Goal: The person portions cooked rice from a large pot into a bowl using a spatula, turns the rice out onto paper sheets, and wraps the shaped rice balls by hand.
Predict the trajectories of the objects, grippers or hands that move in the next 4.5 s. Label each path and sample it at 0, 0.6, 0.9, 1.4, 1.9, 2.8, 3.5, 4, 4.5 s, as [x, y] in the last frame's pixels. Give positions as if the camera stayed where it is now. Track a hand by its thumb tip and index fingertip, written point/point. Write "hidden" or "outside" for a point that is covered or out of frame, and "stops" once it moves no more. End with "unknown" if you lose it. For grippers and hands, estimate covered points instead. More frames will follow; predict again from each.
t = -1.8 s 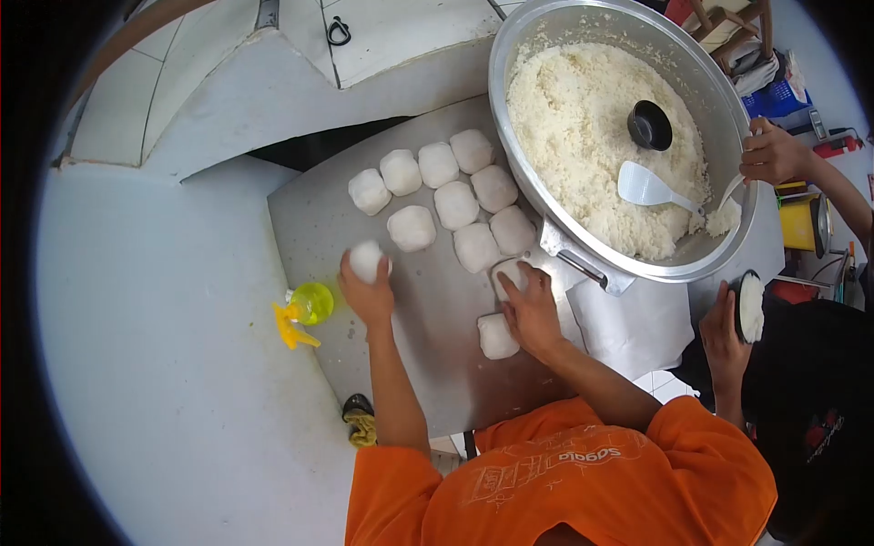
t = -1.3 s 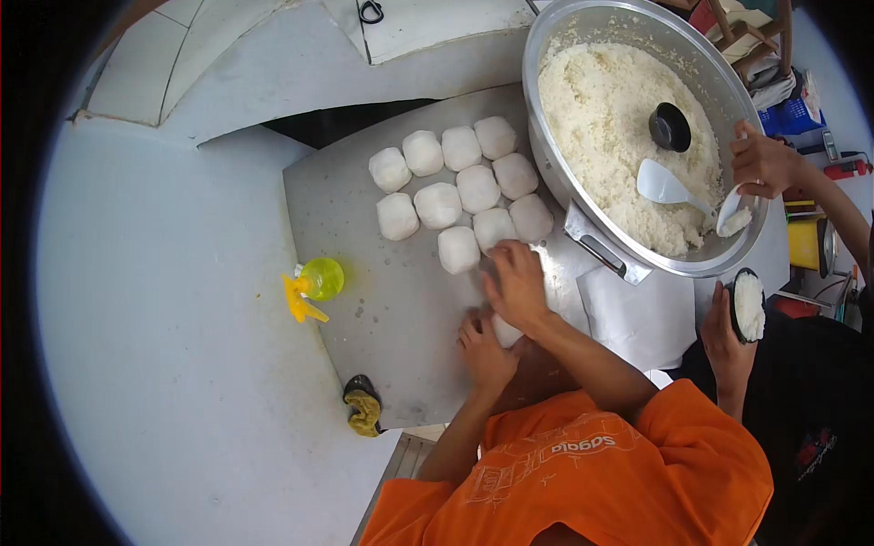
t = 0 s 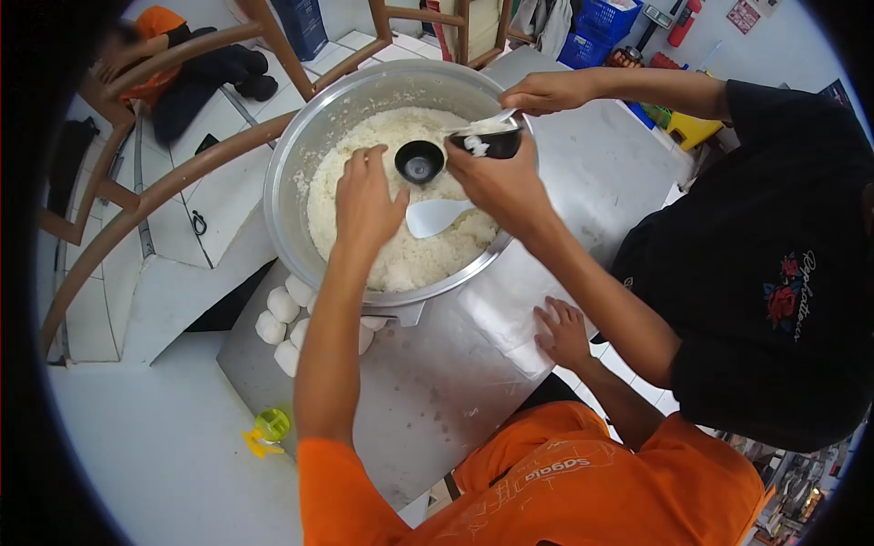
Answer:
small black bowl: [419, 162] [330, 166] [240, 340] [269, 386] [322, 312] [399, 222] [356, 202] [370, 206] [368, 189]
white plastic rice spatula: [438, 216] [438, 216] [483, 203] [439, 214] [448, 209] [463, 199] [394, 173] [403, 187] [395, 178]
left hand: [403, 188]/[384, 153] [345, 185]/[305, 130] [278, 359]/[186, 305] [298, 404]/[233, 359] [337, 237]/[329, 191] [398, 245]/[400, 211] [382, 226]/[321, 166] [399, 230]/[318, 149] [400, 211]/[313, 141]
right hand: [539, 338]/[541, 309] [469, 366]/[459, 350] [413, 235]/[413, 230] [447, 211]/[443, 202] [414, 196]/[420, 198] [410, 223]/[412, 217] [426, 201]/[411, 175] [434, 199]/[419, 190] [427, 199]/[412, 193]

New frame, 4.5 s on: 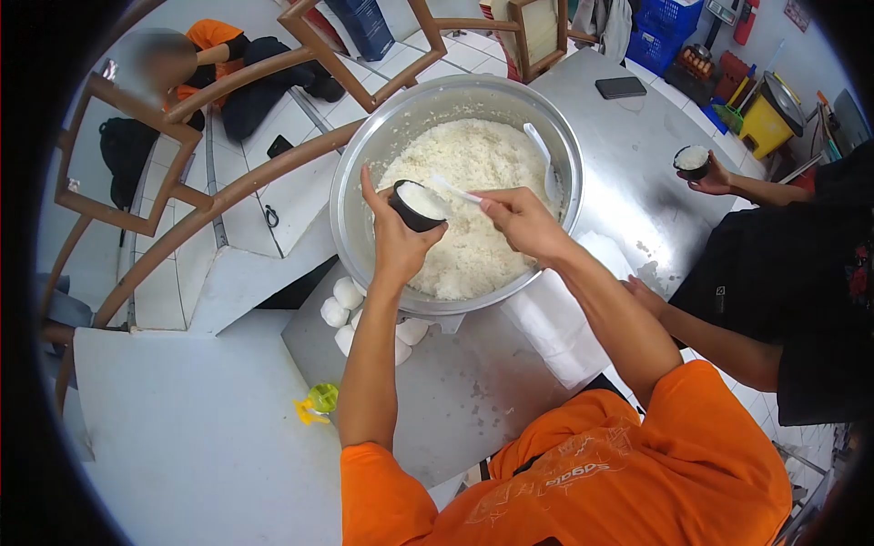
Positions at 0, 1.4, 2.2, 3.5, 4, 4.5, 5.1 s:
small black bowl: [418, 207] [361, 256] [587, 304] [638, 294] [624, 293] [544, 337] [583, 350]
white plastic rice spatula: [453, 188] [443, 183] [469, 238] stops
white paper sheet: hidden hidden [575, 320] [563, 328] [494, 370] [432, 419] [420, 428]
molded rice mound: hidden hidden hidden [563, 315] [498, 356] [434, 420] [414, 432]
left hand: [447, 227]/[367, 166] [405, 262]/[308, 240] [542, 351]/[525, 326] [514, 330]/[512, 332] [459, 390]/[458, 394] [425, 445]/[411, 433] [545, 360]/[539, 333]
right hand: [470, 219]/[459, 211] [483, 209]/[478, 193] [581, 322]/[591, 286] [660, 289]/[643, 280] [640, 285]/[623, 278] [560, 316]/[542, 321] [593, 317]/[561, 339]

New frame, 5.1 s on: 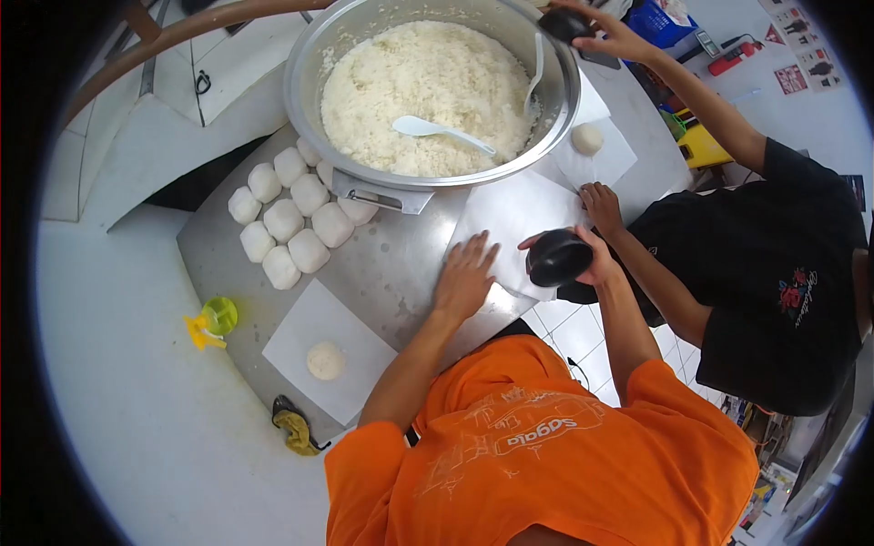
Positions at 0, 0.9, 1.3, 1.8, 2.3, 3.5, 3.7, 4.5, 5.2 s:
small black bowl: [559, 258] [324, 199] [377, 89] [428, 140] [429, 153] [379, 110] [366, 113] [384, 114] [510, 230]
white plastic rice spatula: [433, 130] [423, 129] [418, 121] [457, 139] [498, 158] [400, 97] [438, 84] [405, 99] [582, 123]
left hand: [491, 278]/[489, 246] [365, 195]/[264, 147] [361, 101]/[368, 55] [411, 148]/[424, 118] [419, 166]/[430, 134] [443, 107]/[382, 17] [427, 113]/[370, 25] [449, 125]/[408, 68] [528, 250]/[526, 208]
right hand: [577, 222]/[532, 245] [446, 139]/[451, 123] [452, 130]/[451, 122] [522, 120]/[516, 120] [497, 133]/[507, 129] [460, 117]/[442, 110] [488, 104]/[469, 94] [470, 109]/[453, 93] [642, 161]/[634, 126]

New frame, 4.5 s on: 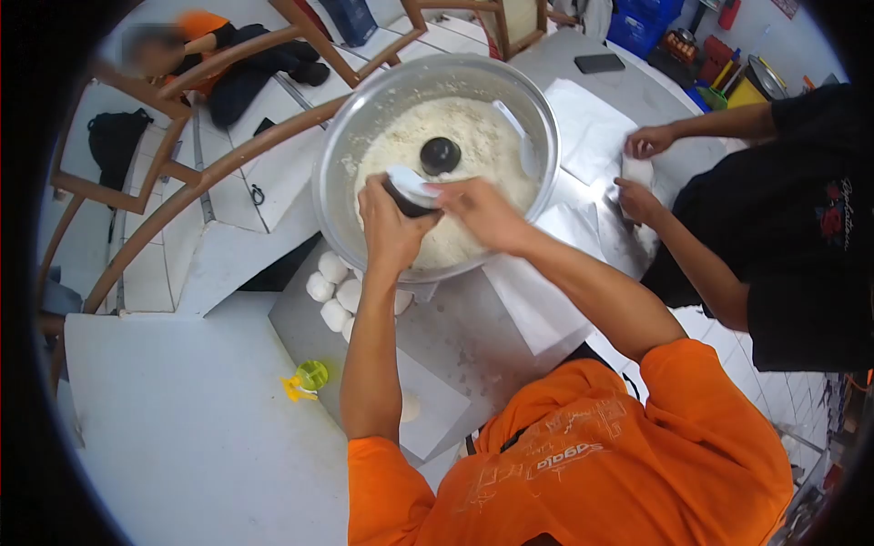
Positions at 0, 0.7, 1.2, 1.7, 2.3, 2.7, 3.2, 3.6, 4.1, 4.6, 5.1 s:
small black bowl: [411, 195] [559, 268] [391, 261] [401, 196] stops
white plastic rice spatula: [415, 186] [574, 158] [491, 202] stops
white paper sheet: hidden [539, 286] [539, 286] [539, 286] [540, 291] [532, 294] [482, 335] [472, 341] [468, 346] [468, 343] [460, 354]
molded rice mound: hidden hidden [549, 277] [549, 277] [549, 277] [541, 282] [495, 315] [494, 315] [494, 315] [494, 315] [486, 337]
left hand: [435, 214]/[387, 180] [563, 290]/[552, 251] [427, 282]/[353, 263] [524, 294]/[504, 276] [509, 295]/[501, 300] [498, 301]/[495, 307] [448, 352]/[441, 354] [496, 356]/[489, 357] outside/[390, 540] [511, 384]/[495, 363] [504, 411]/[482, 390]
right hand: [438, 203]/[425, 191] [598, 199]/[583, 164] [553, 246]/[550, 231] [600, 281]/[600, 258] [594, 270]/[592, 244] [590, 271]/[584, 248] [597, 251]/[585, 234] [544, 343]/[532, 333] [532, 344]/[522, 333] [545, 360]/[538, 337] [550, 337]/[551, 307]

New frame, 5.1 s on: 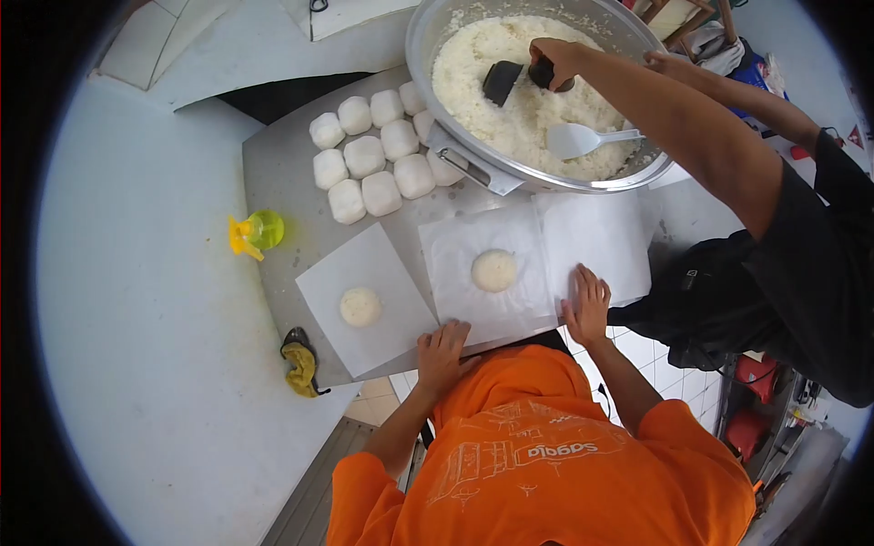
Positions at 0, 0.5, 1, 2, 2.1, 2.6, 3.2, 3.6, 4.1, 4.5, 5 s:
white paper sheet: [365, 299] [365, 299] [365, 299] [365, 299] [365, 299] [365, 299] [365, 299] [365, 299] [372, 294] [387, 298] [454, 305]
molded rice mound: [361, 306] [361, 306] [361, 306] [361, 306] [361, 306] [361, 306] [361, 306] [361, 306] [361, 306] [377, 309] [456, 317]
white paper sheet: [489, 276] [484, 280] [479, 260] [483, 277] [484, 282] [487, 281] [490, 283] [484, 311] [318, 226] [316, 215] [316, 215]
left hand: [477, 358]/[466, 326] [464, 354]/[470, 343] [441, 279]/[419, 266] [455, 286]/[466, 275] [456, 298]/[465, 287] [452, 287]/[458, 275] [477, 282]/[468, 272] [489, 308]/[487, 287] [298, 206]/[295, 223] [310, 249]/[283, 242] [432, 373]/[434, 363]
right hand: [562, 302]/[575, 273] [546, 337]/[539, 318] [521, 265]/[520, 245] [523, 302]/[515, 292] [524, 303]/[516, 293] [516, 286]/[515, 275] [519, 301]/[512, 290] [519, 310]/[506, 298] [438, 321]/[425, 311] [450, 357]/[428, 329] [520, 351]/[514, 343]

